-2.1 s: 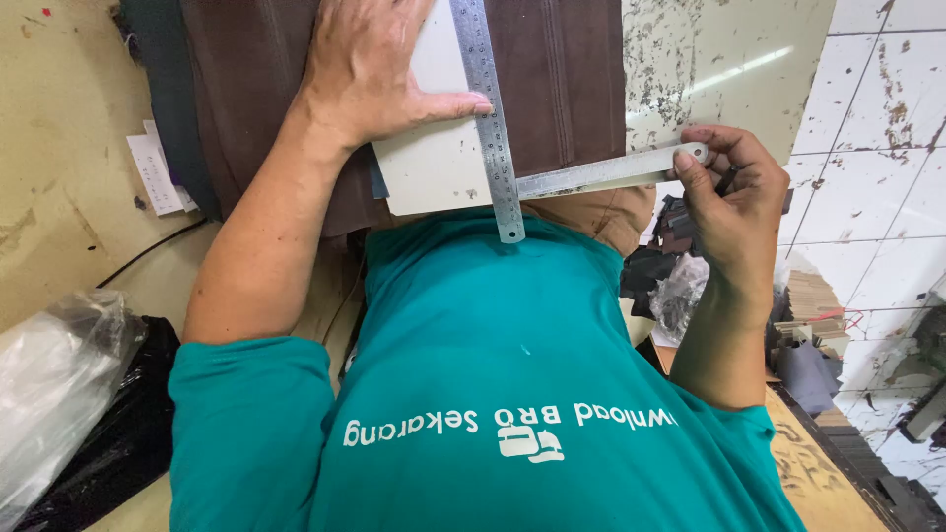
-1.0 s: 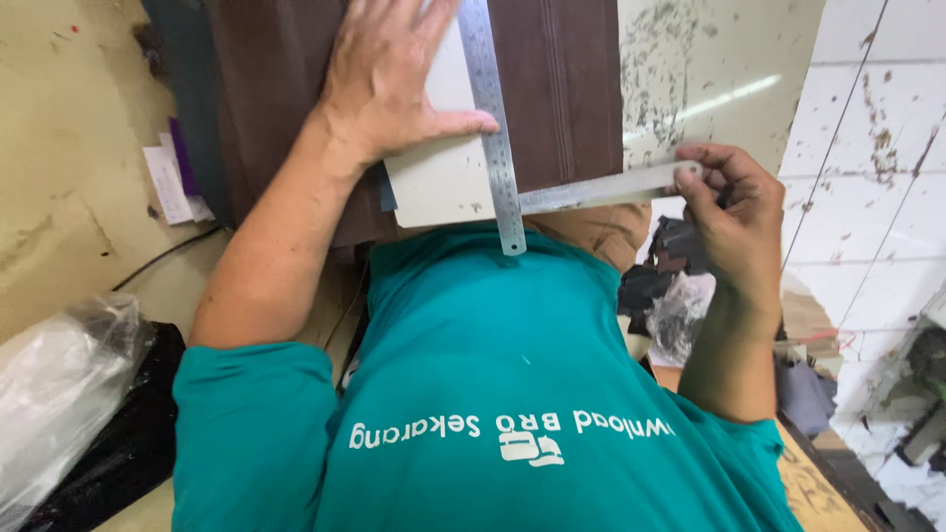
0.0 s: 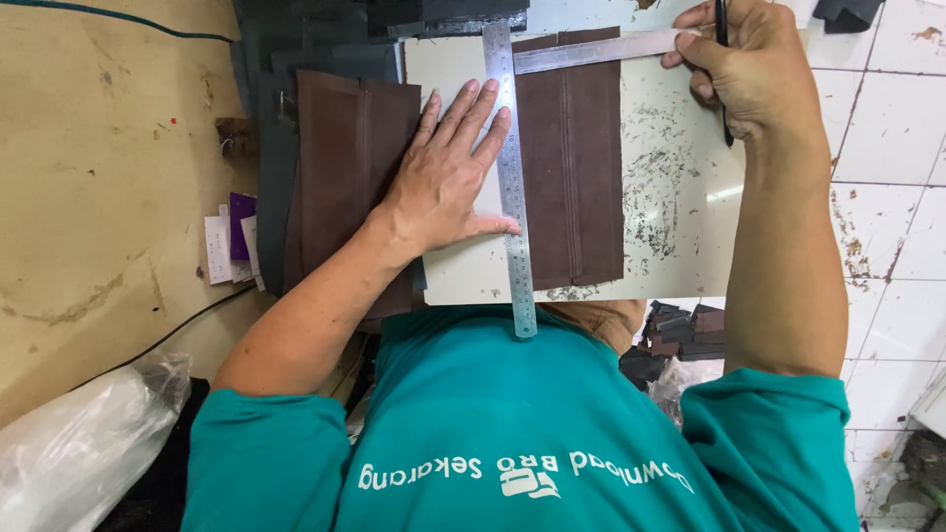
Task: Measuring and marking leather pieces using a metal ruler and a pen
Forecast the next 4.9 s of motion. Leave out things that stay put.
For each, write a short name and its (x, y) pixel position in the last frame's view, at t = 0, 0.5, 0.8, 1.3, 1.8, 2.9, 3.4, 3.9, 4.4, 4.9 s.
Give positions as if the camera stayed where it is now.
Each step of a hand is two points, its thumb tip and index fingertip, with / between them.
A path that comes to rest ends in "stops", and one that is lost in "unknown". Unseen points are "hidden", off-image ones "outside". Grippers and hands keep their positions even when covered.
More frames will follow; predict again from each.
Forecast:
long steel ruler: (511, 177) (512, 176) (512, 177) (511, 176) (511, 177) (511, 207) (512, 215) stops
short steel ruler: (609, 49) (604, 49) (602, 49) (601, 49) (601, 49) (637, 257) (609, 287) stops
black pen: (724, 66) (721, 51) (719, 44) (720, 42) (720, 44) (744, 274) (706, 290) stops
left hand: (519, 235)/(509, 109) (519, 233)/(509, 109) (520, 232)/(511, 108) (519, 234)/(510, 110) (519, 233)/(510, 109) (517, 245)/(502, 113) (516, 246)/(500, 130) (514, 244)/(501, 127) stops
right hand: (682, 44)/(682, 25) (674, 31)/(693, 9) (674, 35)/(688, 10) (677, 41)/(679, 45) (679, 43)/(673, 55) (705, 249)/(705, 238) (668, 280)/(669, 269) stops

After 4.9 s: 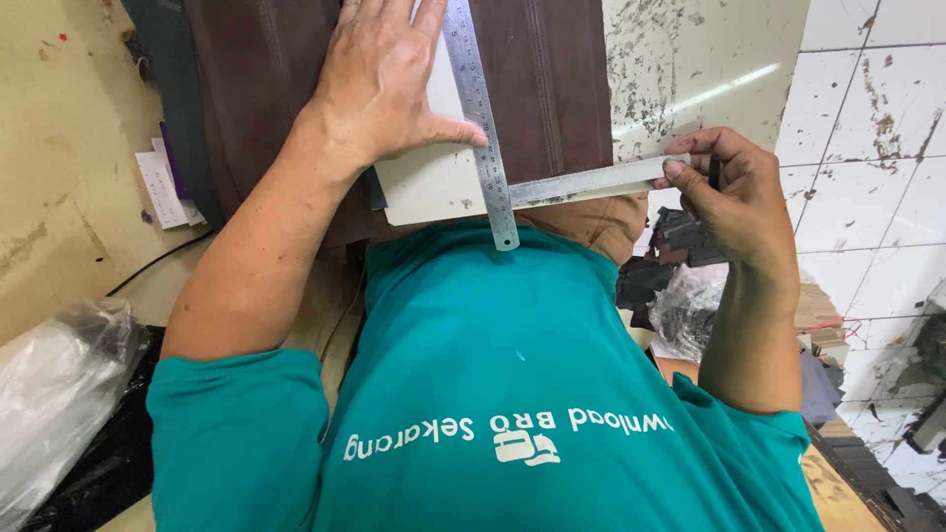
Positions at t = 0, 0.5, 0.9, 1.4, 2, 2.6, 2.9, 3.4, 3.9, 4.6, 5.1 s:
long steel ruler: (477, 103) (478, 101) (469, 77) (469, 68) (473, 97) (475, 98) stops
short steel ruler: (600, 180) (650, 78) (598, 50) (598, 50) (608, 54) (605, 52) (607, 52) (604, 51) (630, 95) (600, 182) (600, 182)
black pen: (715, 173) (763, 166) (713, 167) outside (679, 149) (680, 136) (685, 130) (673, 131) (733, 151) (711, 173) (707, 173)
right hand: (668, 165)/(671, 150) (713, 128)/(733, 117) (668, 147)/(676, 129) outside (653, 145)/(668, 124) (645, 126)/(665, 103) (644, 124)/(658, 111) (632, 129)/(650, 114) (685, 134)/(690, 131) (664, 158)/(663, 158) (661, 156)/(663, 154)

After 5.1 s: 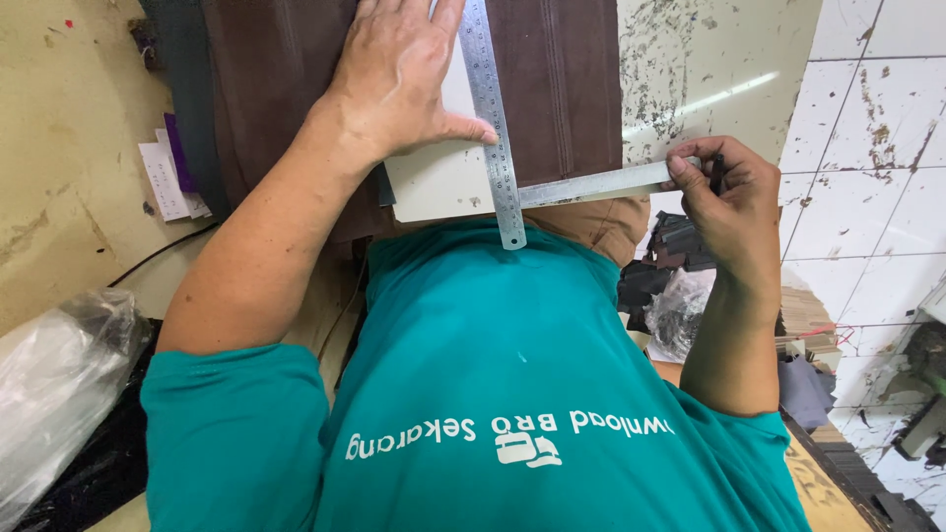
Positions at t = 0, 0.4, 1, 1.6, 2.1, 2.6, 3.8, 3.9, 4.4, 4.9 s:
long steel ruler: (488, 103) (487, 104) (487, 101) (486, 63) (488, 62) (486, 63) (485, 61) (485, 61) (490, 56) (493, 55)
short steel ruler: (609, 183) (609, 181) (608, 182) (651, 63) outside outside outside outside outside outside
black pen: (717, 176) (716, 175) (715, 175) (809, 72) outside outside outside outside outside outside
right hand: (671, 159)/(673, 156) (669, 158)/(671, 157) (670, 158)/(672, 156) (750, 26)/(747, 35) outside outside outside outside outside outside

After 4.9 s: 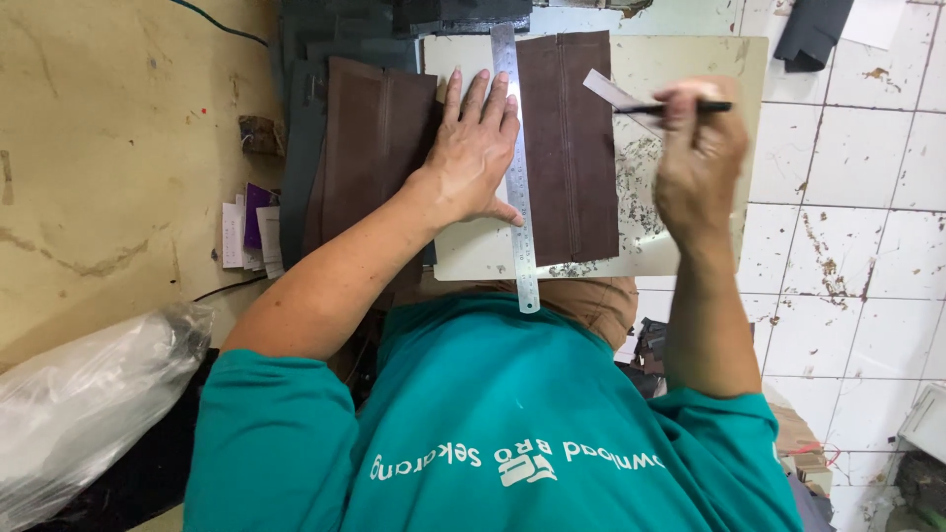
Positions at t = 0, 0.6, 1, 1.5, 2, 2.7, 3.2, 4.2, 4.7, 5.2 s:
long steel ruler: (517, 168) (516, 167) (516, 170) (518, 192) (502, 191) (476, 189) (487, 217) stops
short steel ruler: (633, 108) (633, 108) (633, 108) (633, 108) (633, 108) (651, 120) (657, 126) (694, 136) stops
black pen: (673, 108) (563, 53) (562, 97) (576, 268) (600, 286) (694, 150) (698, 154) (722, 213) stops
brown leather piece with seam: (569, 148) (569, 148) (569, 148) (569, 148) (569, 148) (569, 148) (564, 157) outside outside outside
left hand: (522, 229)/(513, 100) (523, 227)/(512, 101) (521, 226)/(514, 97) (523, 223)/(503, 118) unknown
right hand: (677, 90)/(661, 102) (560, 48)/(555, 46) (560, 95)/(551, 91) (574, 270)/(569, 263) (601, 282)/(586, 275) (671, 160)/(693, 149) (672, 167)/(694, 159) (685, 177)/(695, 177) stops

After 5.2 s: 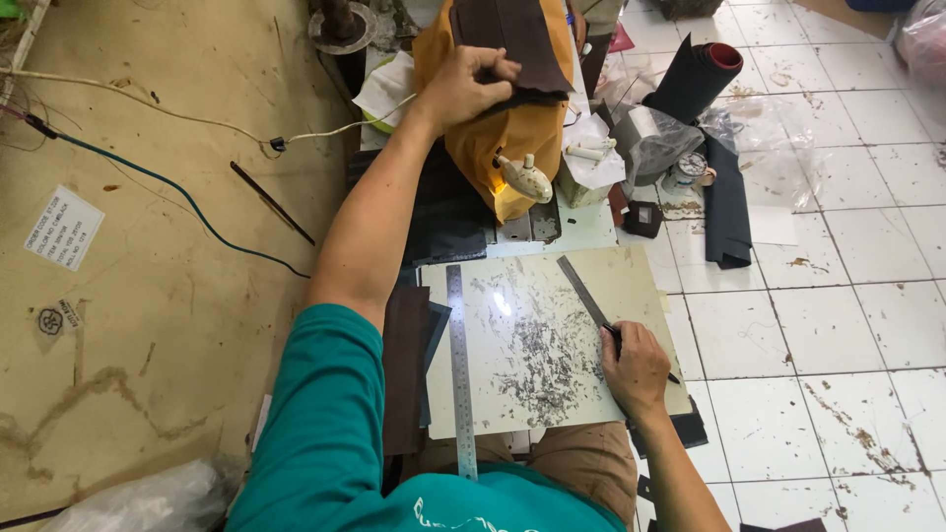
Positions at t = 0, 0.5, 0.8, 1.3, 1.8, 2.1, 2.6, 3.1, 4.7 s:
long steel ruler: (460, 369) (460, 369) (460, 369) (460, 369) (460, 369) (460, 369) (456, 363) (523, 351) (567, 345)
short steel ruler: (587, 297) (585, 299) (586, 297) (584, 298) (597, 314) stops
black pen: (641, 355) (639, 353) (640, 353) (638, 354) (633, 355) (635, 364) (520, 460) (580, 452) (595, 475)
brown leather piece with seam: (405, 366) (405, 366) (405, 366) (405, 366) (405, 366) (387, 364) (395, 369) (387, 365) (511, 331)
left hand: (510, 83)/(511, 78) (485, 64)/(455, 53) (484, 64)/(464, 39) (490, 68)/(467, 41) (376, 250)/(375, 260) (385, 411)/(363, 376) (400, 315)/(389, 280) (395, 295)/(387, 295) (482, 326)/(473, 284)
right hand: (604, 331)/(613, 332) (603, 331)/(612, 332) (602, 331)/(612, 333) (603, 331)/(612, 333) (619, 348)/(627, 347) (619, 353)/(630, 353) (462, 471)/(476, 420) (559, 448)/(565, 404) (570, 455)/(586, 419)

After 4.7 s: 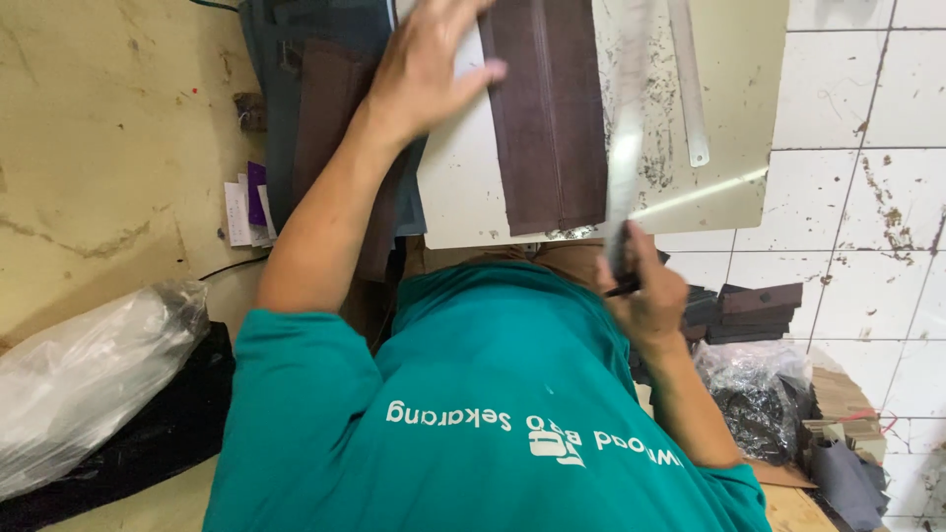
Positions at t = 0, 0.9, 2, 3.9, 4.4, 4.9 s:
long steel ruler: (628, 126) (493, 133) (498, 154) hidden hidden (499, 156)
short steel ruler: (687, 71) (687, 71) (692, 94) (597, 221) stops
black pen: (624, 288) (516, 278) (712, 160) (694, 223) stops
left hand: (499, 89)/(487, 8) (501, 129)/(486, 48) (504, 169)/(496, 60) unknown
right hand: (597, 262)/(629, 226) (498, 250)/(511, 214) (702, 148)/(703, 135) (652, 209)/(651, 199) stops

